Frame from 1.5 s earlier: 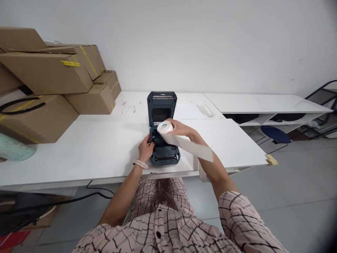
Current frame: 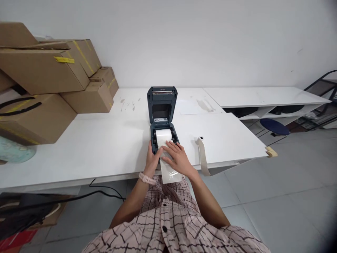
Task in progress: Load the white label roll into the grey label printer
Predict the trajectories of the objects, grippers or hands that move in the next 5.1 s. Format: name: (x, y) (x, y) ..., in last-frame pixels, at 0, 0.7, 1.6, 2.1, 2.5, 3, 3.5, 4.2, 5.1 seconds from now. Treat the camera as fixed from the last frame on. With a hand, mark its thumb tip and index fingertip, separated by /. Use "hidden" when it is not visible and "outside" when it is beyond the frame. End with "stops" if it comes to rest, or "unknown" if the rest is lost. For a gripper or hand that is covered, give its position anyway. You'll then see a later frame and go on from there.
grey label printer: (163, 122) (167, 134) (167, 138) (166, 139) (166, 139) (166, 138) (164, 126) (164, 122) (164, 126)
large wide white label roll: (163, 136) (164, 137) (164, 137) (173, 171) (172, 170) (172, 170) (172, 170) (162, 136) (188, 130)
left hand: (161, 146)/(151, 138) (155, 152)/(149, 143) (161, 152)/(153, 144) (172, 168)/(171, 167) (159, 164)/(158, 166) (151, 153)/(151, 142) (155, 139)/(150, 132) (154, 140)/(153, 135) (154, 141)/(154, 135)
right hand: (164, 156)/(161, 147) (184, 120)/(177, 116) (178, 147)/(179, 138) (178, 146)/(180, 138) (168, 142)/(176, 126) (184, 144)/(182, 135) (173, 110)/(179, 99) (164, 142)/(154, 125) (206, 137)/(204, 125)

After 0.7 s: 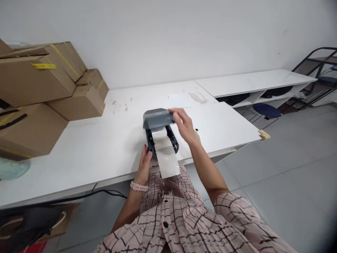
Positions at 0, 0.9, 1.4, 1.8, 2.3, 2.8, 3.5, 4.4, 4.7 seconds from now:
grey label printer: (160, 130) (162, 135) (161, 136) (161, 136) (161, 134) (158, 123) stops
large wide white label roll: (160, 134) (160, 134) (170, 166) (169, 165) (169, 165) (169, 165) (156, 133) (182, 124) (182, 124)
left hand: (151, 150)/(146, 142) (157, 149)/(149, 143) (170, 163)/(170, 163) (156, 161)/(156, 163) (147, 151)/(147, 141) (151, 137)/(145, 131) (150, 138)/(149, 134) stops
right hand: (175, 114)/(168, 111) (174, 142)/(174, 134) (174, 141)/(175, 133) (164, 138)/(170, 121) (179, 138)/(177, 129) (164, 106)/(169, 94) (160, 139)/(148, 124) (201, 128)/(197, 117) (193, 134)/(188, 130)

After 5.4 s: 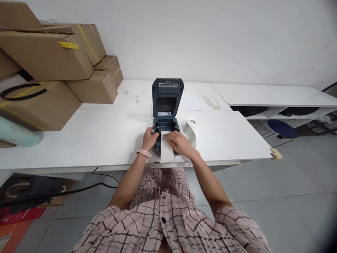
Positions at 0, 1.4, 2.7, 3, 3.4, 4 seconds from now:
grey label printer: (167, 117) (167, 117) (168, 132) stops
small narrow white label roll: (166, 136) (168, 136) (171, 159) stops
right hand: (168, 140)/(162, 138) (174, 154)/(167, 151) (180, 141)/(182, 133) (180, 142)/(182, 133) (179, 141)/(183, 131) (180, 138)/(186, 127)

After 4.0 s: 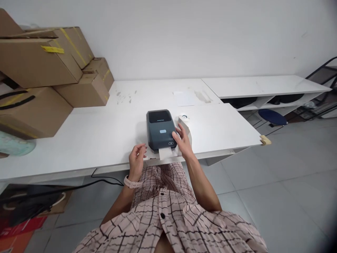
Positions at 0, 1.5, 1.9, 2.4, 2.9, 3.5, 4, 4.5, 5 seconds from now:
grey label printer: (161, 129) (160, 121) (159, 115) (158, 117) (158, 116) (159, 118) (157, 113) stops
small narrow white label roll: (165, 153) (161, 120) (160, 115) (232, 132) (196, 126) stops
large wide white label roll: (184, 120) (184, 120) (184, 120) (184, 120) (184, 120) (190, 105) (158, 124) stops
left hand: (145, 146)/(146, 145) (150, 130)/(145, 117) (150, 130)/(145, 119) (150, 129)/(146, 119) (150, 130)/(145, 120) (149, 130)/(146, 121) (150, 129)/(146, 120) (150, 129)/(148, 122) (150, 128)/(148, 122)
right hand: (172, 131)/(178, 121) (160, 122)/(154, 106) (158, 116)/(153, 106) (226, 136)/(226, 127) (196, 129)/(195, 120) (182, 109)/(179, 106) (155, 132)/(152, 122) (159, 145)/(157, 137) (158, 146)/(156, 137)

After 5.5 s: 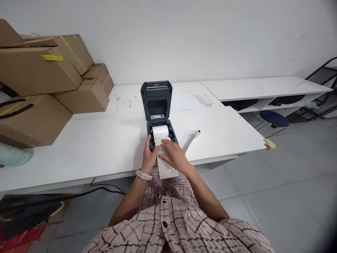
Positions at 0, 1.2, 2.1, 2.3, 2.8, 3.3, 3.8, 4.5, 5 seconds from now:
grey label printer: (158, 120) (162, 135) (163, 137) (162, 136) (161, 136) (162, 136) (160, 122) stops
large wide white label roll: (161, 132) (168, 166) (169, 167) (169, 167) (168, 167) (168, 167) (168, 167) (158, 133) (178, 121)
left hand: (159, 144)/(151, 135) (156, 143)/(149, 134) (161, 165)/(160, 168) (167, 163)/(167, 167) (149, 155)/(149, 153) (143, 147)/(147, 138) (151, 135)/(147, 128) (153, 138)/(150, 131) (153, 138)/(150, 130)
right hand: (160, 155)/(159, 145) (173, 137)/(174, 130) (173, 140)/(174, 133) (173, 140)/(175, 132) (165, 140)/(172, 123) (185, 135)/(178, 129) (168, 101)/(173, 92) (158, 140)/(151, 128) (179, 129)/(171, 108)

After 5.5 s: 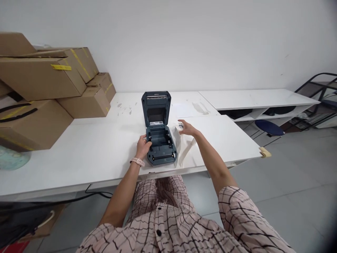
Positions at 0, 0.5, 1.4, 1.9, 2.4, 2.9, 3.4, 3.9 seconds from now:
small narrow white label roll: (193, 141) (194, 139) (158, 145) stops
right hand: (180, 133)/(178, 120) (194, 143)/(191, 136) (161, 153)/(155, 151) (163, 161)/(157, 156) (163, 165)/(157, 158) (161, 165)/(157, 157) stops

